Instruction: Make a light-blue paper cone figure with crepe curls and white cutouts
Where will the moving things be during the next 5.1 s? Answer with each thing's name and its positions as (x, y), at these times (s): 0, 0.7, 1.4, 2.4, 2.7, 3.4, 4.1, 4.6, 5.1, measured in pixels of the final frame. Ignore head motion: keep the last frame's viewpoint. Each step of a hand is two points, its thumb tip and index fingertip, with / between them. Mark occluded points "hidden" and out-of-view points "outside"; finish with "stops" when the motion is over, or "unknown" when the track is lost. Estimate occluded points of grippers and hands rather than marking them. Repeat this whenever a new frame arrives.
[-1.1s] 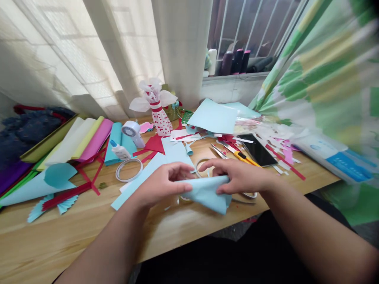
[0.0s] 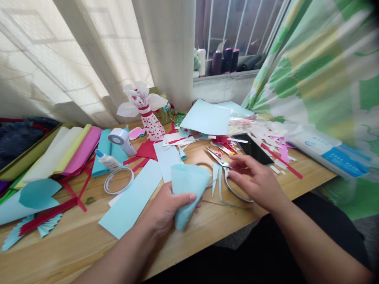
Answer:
white-handled scissors: (226, 167) (226, 167) (233, 165) (235, 202) (238, 205) (236, 205) (238, 205) (243, 205) (243, 208)
left hand: (198, 195)/(195, 185) (195, 190)/(191, 186) (195, 192)/(190, 187) (195, 198)/(188, 193) (195, 199)/(188, 194) (192, 197)/(185, 195) (194, 199)/(188, 192) (194, 201)/(189, 192) (195, 207)/(193, 196)
right hand: (230, 172)/(228, 159) (250, 168)/(249, 158) (241, 178)/(238, 163) (253, 239)/(230, 203) (260, 242)/(235, 204) (257, 239)/(233, 206) (257, 245)/(242, 222) (267, 254)/(241, 214) (274, 252)/(241, 204)

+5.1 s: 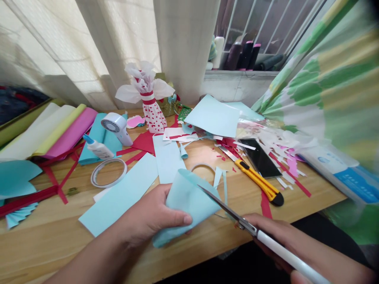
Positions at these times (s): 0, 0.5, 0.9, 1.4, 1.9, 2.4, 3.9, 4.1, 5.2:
light-blue paper cone: (188, 204) (191, 210) (191, 210) (195, 222) (198, 227) (197, 227) (183, 188) (182, 188) (173, 200)
white-handled scissors: (253, 230) (247, 229) (247, 228) (244, 230) (238, 231) (239, 229) (230, 217) (229, 216) (235, 174)
left hand: (196, 222)/(192, 205) (199, 228)/(198, 204) (199, 229)/(200, 210) (201, 245)/(208, 214) (201, 255)/(216, 222) (198, 255)/(214, 221) (189, 204)/(181, 170) (190, 202)/(181, 170) (181, 195)/(176, 159)
right hand: outside/(245, 220) outside/(243, 221) outside/(240, 221) outside/(227, 224) outside/(214, 222) outside/(220, 223) (228, 269)/(228, 203) (227, 266)/(226, 201) (239, 184)/(237, 170)

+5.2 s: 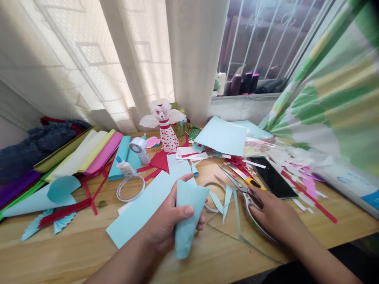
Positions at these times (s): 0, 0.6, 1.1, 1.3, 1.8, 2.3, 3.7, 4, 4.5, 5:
light-blue paper cone: (188, 215) (188, 226) (187, 235) (188, 235) (190, 212) (192, 197) (206, 158) (205, 158) (207, 159) (208, 162)
white-handled scissors: (246, 193) (251, 232) (247, 239) (247, 242) (244, 196) (243, 192) stops
left hand: (196, 209)/(189, 177) (183, 230)/(204, 189) (177, 242)/(211, 201) (178, 242)/(213, 207) (191, 192)/(185, 180) (184, 170)/(186, 174) (173, 180)/(171, 178) stops
right hand: (252, 204)/(249, 189) (258, 278)/(245, 211) outside/(238, 220) outside/(238, 221) (251, 206)/(246, 190) (243, 230)/(234, 225) (206, 141)/(212, 146) (210, 148)/(210, 148) (208, 153)/(207, 150) (215, 157)/(211, 155)

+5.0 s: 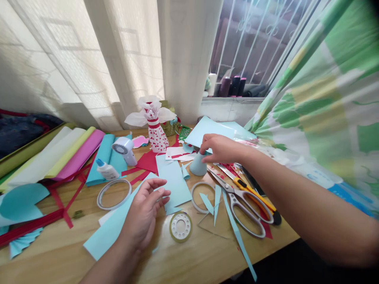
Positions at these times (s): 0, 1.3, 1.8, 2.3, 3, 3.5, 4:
light-blue paper cone: (199, 163) (201, 204) (228, 235) (217, 215) (201, 211) (194, 217) (196, 221)
white-handled scissors: (232, 191) (232, 191) (232, 191) (232, 191) (231, 190) (271, 224) (266, 238)
left hand: (164, 187)/(163, 183) (216, 207)/(207, 197) (224, 269)/(221, 246) (236, 244)/(227, 225) (215, 212)/(212, 205) (206, 223)/(204, 212) (208, 232)/(202, 223)
right hand: (206, 159)/(203, 157) (211, 213)/(208, 204) (234, 225)/(226, 218) (227, 207)/(224, 193) (239, 205)/(237, 191) (268, 242)/(259, 220) outside/(259, 227)

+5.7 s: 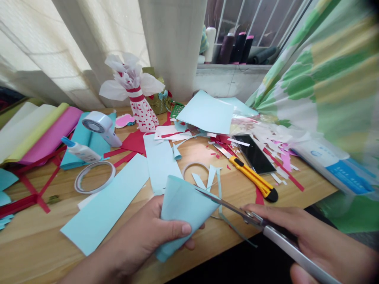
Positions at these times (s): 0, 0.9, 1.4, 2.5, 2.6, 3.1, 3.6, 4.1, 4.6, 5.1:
light-blue paper cone: (184, 211) (189, 222) (193, 229) (193, 231) (193, 232) (195, 239) (200, 245) stops
white-handled scissors: hidden (260, 230) (250, 231) (256, 229) (263, 231) (254, 228) (256, 226) (244, 235) (240, 235) (238, 227)
left hand: (197, 226)/(190, 217) (198, 245)/(199, 223) (199, 255)/(205, 230) (196, 261)/(208, 231) (196, 262)/(207, 231) (198, 275)/(214, 238) outside/(219, 246) (201, 282)/(220, 243) outside/(222, 241) outside/(220, 241)

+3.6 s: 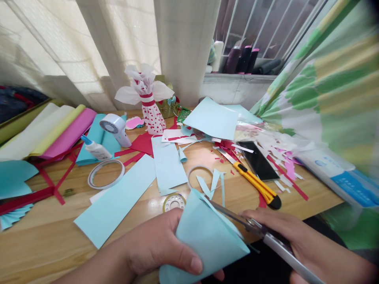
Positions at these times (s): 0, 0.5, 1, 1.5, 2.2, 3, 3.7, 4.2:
light-blue paper cone: (206, 240) (206, 238) (208, 241) (208, 239) (198, 215) (183, 170) (204, 147) (207, 146)
white-handled scissors: (259, 229) (247, 235) (243, 233) (241, 228) (253, 188) (232, 178) (237, 175) (233, 176)
left hand: (206, 278)/(224, 242) (208, 271)/(224, 239) (208, 278)/(226, 239) (208, 280)/(224, 239) (206, 269)/(207, 210) (176, 176)/(174, 162) (211, 145)/(208, 137) (210, 134)/(210, 131)
right hand: outside/(246, 217) outside/(235, 224) outside/(223, 220) outside/(226, 226) (247, 213)/(243, 181) (235, 190)/(239, 175) (240, 189)/(244, 176) (236, 189)/(240, 176)

